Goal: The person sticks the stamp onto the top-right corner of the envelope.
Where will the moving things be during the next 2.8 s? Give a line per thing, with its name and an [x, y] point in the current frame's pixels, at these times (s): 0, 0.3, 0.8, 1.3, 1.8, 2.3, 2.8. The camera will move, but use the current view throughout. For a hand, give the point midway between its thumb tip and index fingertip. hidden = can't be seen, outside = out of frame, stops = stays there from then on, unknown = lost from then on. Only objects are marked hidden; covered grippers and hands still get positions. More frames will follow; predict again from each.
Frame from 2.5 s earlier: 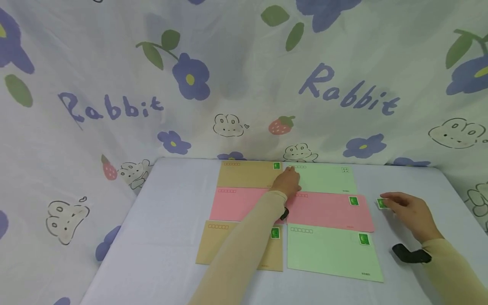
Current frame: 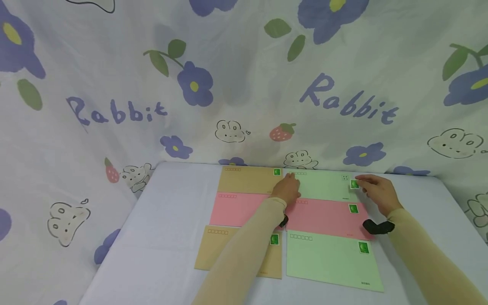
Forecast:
green postage stamp with white border: [354, 184] [353, 182] [350, 180] [347, 178] stops
right hand: [352, 179] [350, 177] [347, 175] [344, 174] stops

